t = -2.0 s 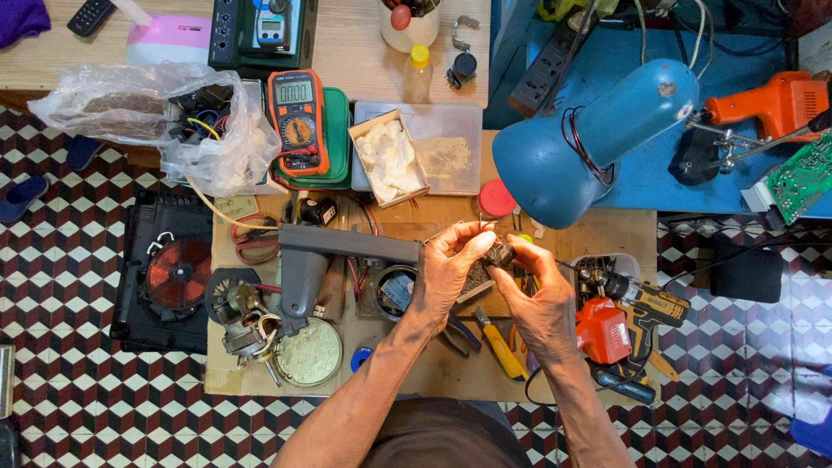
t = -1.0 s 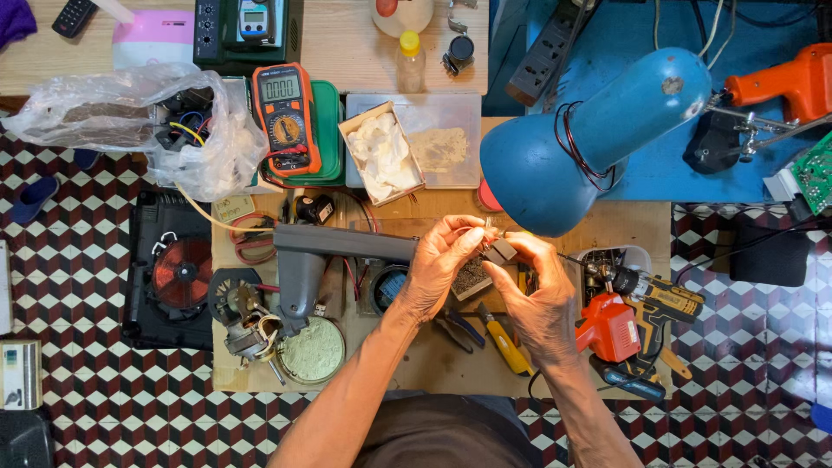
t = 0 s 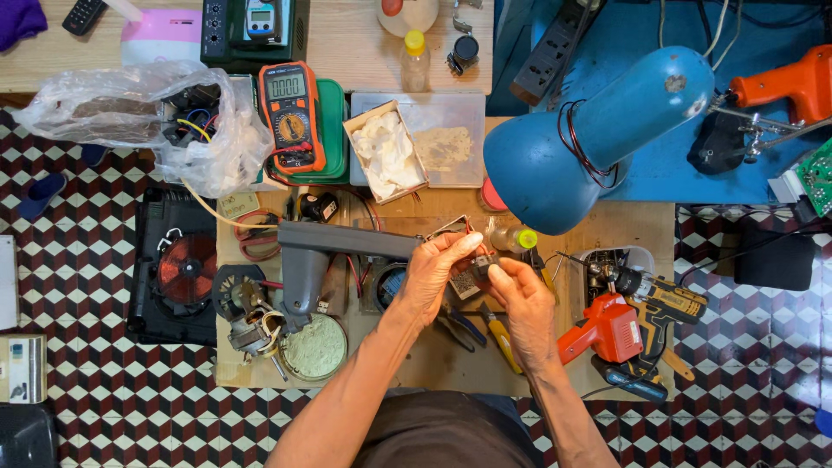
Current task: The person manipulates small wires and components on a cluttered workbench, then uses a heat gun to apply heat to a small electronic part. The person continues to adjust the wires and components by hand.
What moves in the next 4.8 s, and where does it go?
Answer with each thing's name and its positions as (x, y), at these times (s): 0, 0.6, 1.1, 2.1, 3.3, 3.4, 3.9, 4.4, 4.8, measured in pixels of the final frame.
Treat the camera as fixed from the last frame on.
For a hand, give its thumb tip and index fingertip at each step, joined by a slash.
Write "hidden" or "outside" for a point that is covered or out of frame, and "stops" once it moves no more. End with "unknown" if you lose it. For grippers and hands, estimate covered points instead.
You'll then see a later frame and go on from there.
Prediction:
small black capacitor with wires: (482, 263) (465, 297) (459, 359) (460, 411) (428, 414) (421, 414) (371, 410) (247, 402) (257, 375)
left hand: (471, 238)/(477, 242) (464, 294)/(462, 286) (468, 354)/(469, 343) (475, 419)/(473, 402) (427, 394)/(431, 381) (420, 390)/(425, 375) (369, 386)/(378, 372) (243, 398)/(241, 381) (251, 366)/(252, 353)
right hand: (496, 270)/(489, 259) (473, 285)/(469, 275) (495, 320)/(484, 326) (482, 362)/(487, 368) (451, 372)/(450, 360) (441, 373)/(436, 360) (412, 315)/(410, 322) (368, 292)/(379, 274) (343, 229)/(357, 210)

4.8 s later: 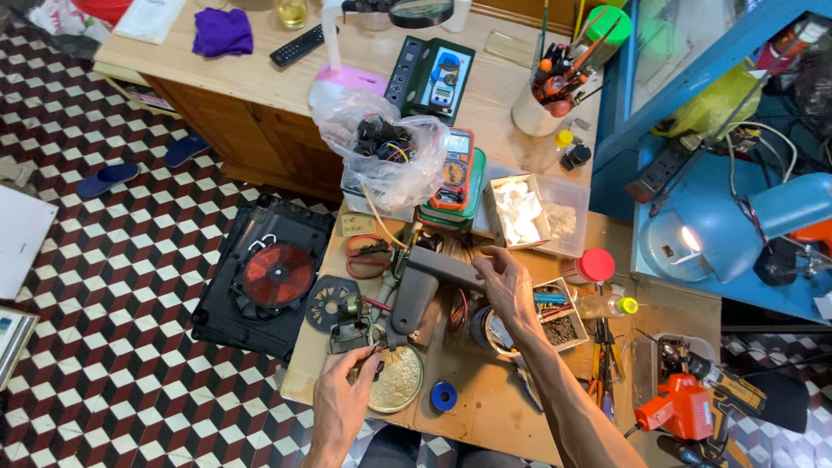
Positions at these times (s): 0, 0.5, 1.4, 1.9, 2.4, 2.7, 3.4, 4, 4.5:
small black capacitor with wires: (374, 367) (388, 342) (382, 386) hidden hidden hidden hidden hidden hidden
grey plastic fan stand housing: (433, 276) (436, 275) (433, 275) (437, 279) (437, 281) (438, 301) (451, 352) (450, 338) (437, 321)
red and black multimeter test leads: (459, 309) (459, 309) (459, 309) (459, 309) (459, 309) (459, 309) (459, 309) (459, 309) (461, 254)
small metal fan motor: (352, 335) (352, 335) (352, 335) (366, 343) (368, 344) (363, 349) (346, 356) (361, 356) (361, 356)
left hand: (375, 355)/(372, 345) (390, 339)/(390, 338) (372, 379)/(377, 381) (378, 372)/(382, 375) (371, 394)/(375, 395) (373, 390)/(378, 391) (391, 326)/(389, 319) (435, 293)/(437, 284) (439, 243)/(433, 235)
right hand: (480, 258)/(484, 248) (514, 277)/(511, 272) (454, 288)/(455, 254) (459, 289)/(451, 257) (453, 293)/(454, 261) (453, 327)/(461, 288) (464, 389)/(478, 350) (462, 377)/(470, 335) (457, 357)/(456, 314)

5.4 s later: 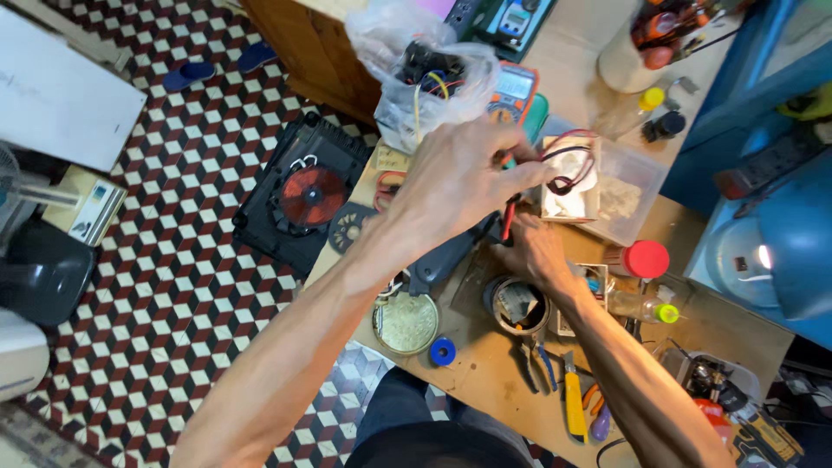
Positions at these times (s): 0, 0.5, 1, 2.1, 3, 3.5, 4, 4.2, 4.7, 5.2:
red and black multimeter test leads: (553, 173) (675, 215) (739, 377) (732, 357) (639, 347) (653, 379) (651, 378) (661, 382) (655, 384) (646, 390)
left hand: (550, 173)/(531, 161) (574, 217)/(558, 233) (606, 343)/(586, 342) (616, 304)/(615, 299) (600, 304)/(593, 303) (598, 309)/(588, 306) (602, 314)/(596, 309) stops
right hand: (496, 248)/(504, 222) (549, 344)/(510, 361) (713, 333)/(696, 320) (637, 340)/(616, 337) (604, 341)/(577, 337) (664, 340)/(667, 309) (626, 334)/(611, 309) (621, 329)/(606, 312) (614, 328)/(602, 316) (605, 321)/(590, 310)

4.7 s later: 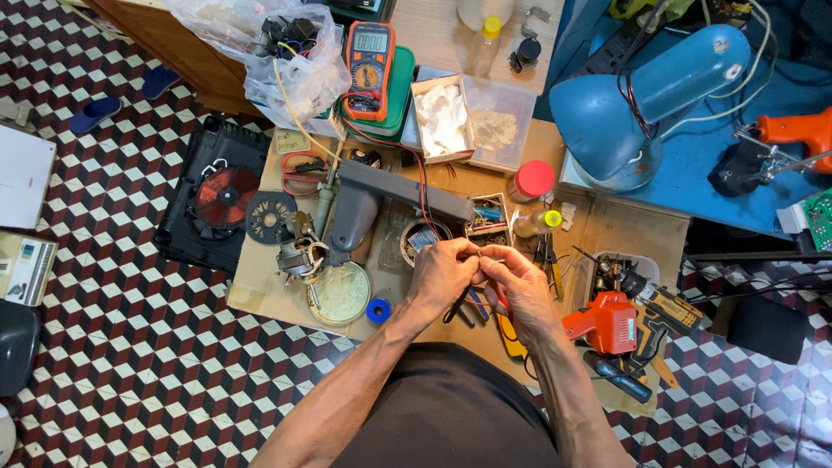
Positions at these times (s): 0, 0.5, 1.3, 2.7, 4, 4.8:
left hand: (478, 257)/(480, 249) (475, 256)/(477, 254) (470, 260)/(471, 258) (457, 251)/(456, 249) (460, 253)/(459, 250) (468, 259)/(468, 257)
right hand: (486, 261)/(479, 254) (485, 259)/(474, 253) (480, 261)/(470, 255) (468, 252)/(457, 249) (470, 254)/(458, 252) (477, 259)/(466, 253)

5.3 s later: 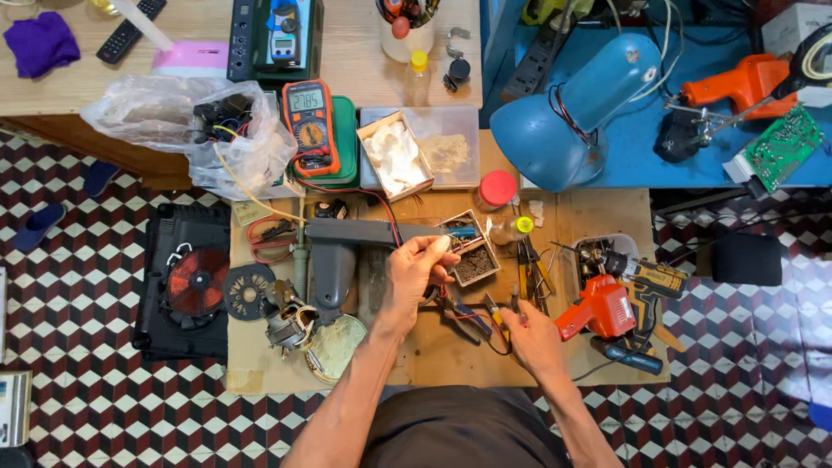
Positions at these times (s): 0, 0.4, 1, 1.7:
small black capacitor with wires: (439, 269) (479, 260) (493, 219) (482, 214)
red and black multimeter test leads: (455, 306) (394, 235) stops
left hand: (443, 243)/(445, 244) (453, 224)/(460, 228) (501, 232)/(485, 203) (491, 226)/(475, 200)
right hand: (497, 311)/(505, 304) (506, 249)/(479, 238) (517, 216)/(492, 211) (506, 215)/(494, 208)

